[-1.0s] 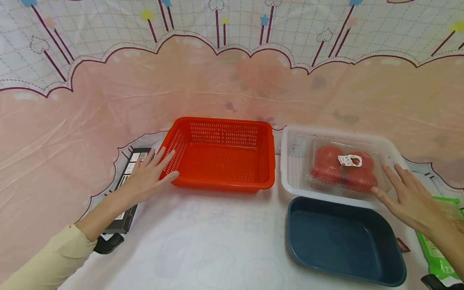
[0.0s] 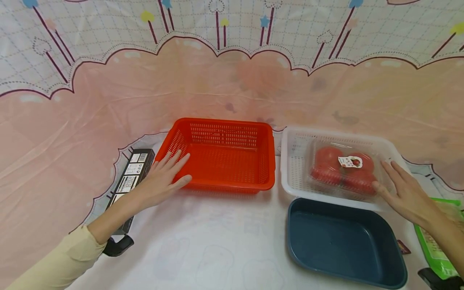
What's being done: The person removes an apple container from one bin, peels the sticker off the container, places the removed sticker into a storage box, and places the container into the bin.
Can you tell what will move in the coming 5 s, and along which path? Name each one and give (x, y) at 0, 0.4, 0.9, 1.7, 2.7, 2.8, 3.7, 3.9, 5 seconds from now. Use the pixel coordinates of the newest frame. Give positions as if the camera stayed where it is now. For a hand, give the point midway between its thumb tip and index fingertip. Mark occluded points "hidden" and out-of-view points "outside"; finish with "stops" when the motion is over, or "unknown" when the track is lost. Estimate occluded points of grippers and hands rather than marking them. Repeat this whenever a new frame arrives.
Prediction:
right hand: (372, 171) (373, 170) (372, 167) (374, 164) (375, 159) (375, 158) (374, 156) (372, 155) (363, 160)

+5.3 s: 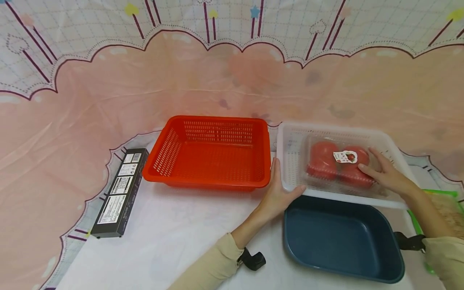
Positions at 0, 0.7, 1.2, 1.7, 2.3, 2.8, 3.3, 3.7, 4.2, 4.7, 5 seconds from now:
white fruit label sticker: (345, 157) (345, 157) (345, 157) (345, 157) (345, 157) (345, 157) (344, 156) (345, 155) (343, 150) (336, 150) (334, 149)
right hand: (359, 155) (358, 155) (358, 155) (359, 155) (360, 154) (360, 154) (360, 153) (365, 149) (367, 141) stops

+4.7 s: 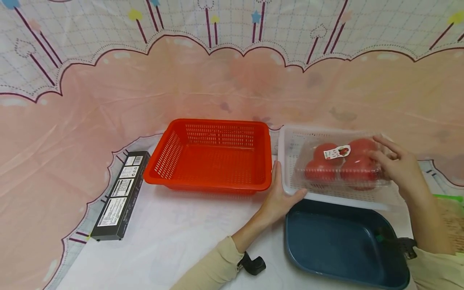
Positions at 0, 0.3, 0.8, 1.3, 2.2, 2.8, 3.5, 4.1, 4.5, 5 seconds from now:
clear plastic container of red apples: (341, 163) (337, 162) (335, 162) (334, 162) (339, 163) (344, 162) (348, 158) (349, 154) (342, 151) (313, 152)
white fruit label sticker: (337, 152) (335, 152) (332, 152) (332, 152) (338, 153) (343, 152) (346, 148) (349, 145) (342, 142) (315, 143)
right hand: (366, 142) (366, 145) (358, 151) (353, 150) (375, 155) (385, 153) (390, 150) (393, 150) (387, 147) (359, 151)

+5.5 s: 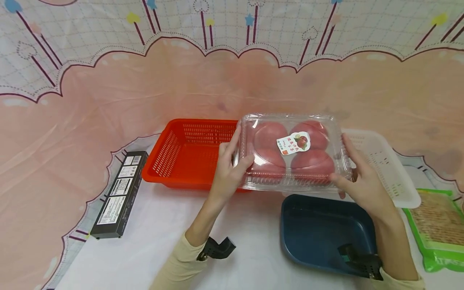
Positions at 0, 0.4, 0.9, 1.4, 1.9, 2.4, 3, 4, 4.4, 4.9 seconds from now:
clear plastic container of red apples: (291, 151) (277, 153) (267, 160) (254, 169) (242, 186) (218, 211) (207, 224) (204, 230) stops
white fruit label sticker: (294, 143) (282, 144) (273, 150) (259, 161) (247, 178) (221, 204) (208, 218) (206, 223) stops
left hand: (242, 139) (229, 136) (214, 143) (200, 157) (192, 177) (177, 203) (169, 218) (170, 220) (173, 211) (178, 207)
right hand: (330, 156) (311, 161) (304, 170) (290, 178) (279, 192) (252, 215) (234, 225) (230, 231) stops

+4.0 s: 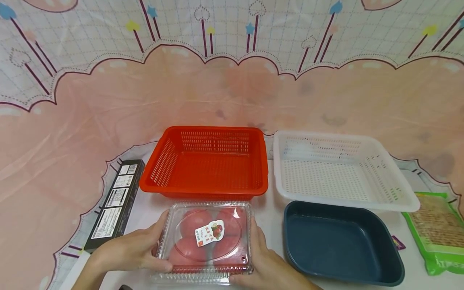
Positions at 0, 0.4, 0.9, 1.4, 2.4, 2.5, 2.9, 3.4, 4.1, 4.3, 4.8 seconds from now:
left hand: (170, 231) (173, 221) (177, 217) (176, 214) stops
right hand: (234, 241) (234, 243) (233, 244) (234, 246) (233, 258) (231, 263) (205, 251) (192, 246) (194, 246) (195, 247) (200, 250)

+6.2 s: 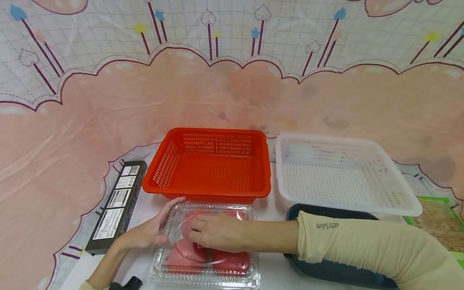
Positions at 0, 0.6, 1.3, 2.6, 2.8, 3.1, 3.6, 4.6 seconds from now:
white fruit label sticker: hidden (202, 243) (211, 238) (213, 237) (214, 235) (214, 234) (211, 235) (207, 237)
right hand: (192, 240) (194, 241) (195, 238) (198, 236) (198, 235) (198, 233) (198, 236) (195, 240)

